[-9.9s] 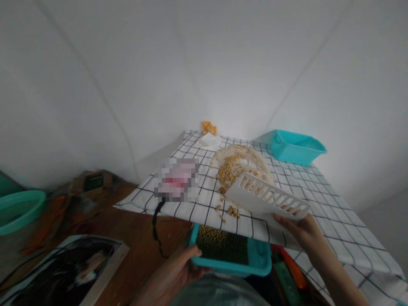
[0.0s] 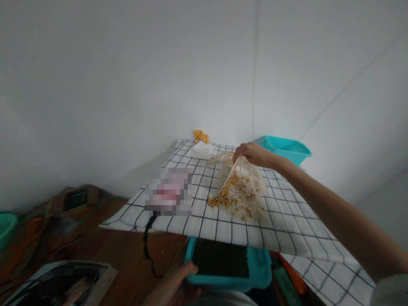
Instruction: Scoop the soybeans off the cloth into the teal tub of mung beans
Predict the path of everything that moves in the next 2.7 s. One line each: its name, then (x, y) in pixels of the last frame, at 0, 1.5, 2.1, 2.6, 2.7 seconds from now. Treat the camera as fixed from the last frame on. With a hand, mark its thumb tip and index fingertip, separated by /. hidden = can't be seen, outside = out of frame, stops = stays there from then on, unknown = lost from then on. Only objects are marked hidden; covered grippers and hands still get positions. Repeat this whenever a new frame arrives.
white slotted plastic panel: (232, 174) (283, 188) (261, 214) (249, 226) (251, 229)
pile of yellow soybeans: (226, 194) (231, 203) stops
right hand: (245, 157)/(233, 165) (310, 187)/(300, 179) (287, 210)/(275, 206) (290, 241)/(264, 226) (290, 248)/(264, 232)

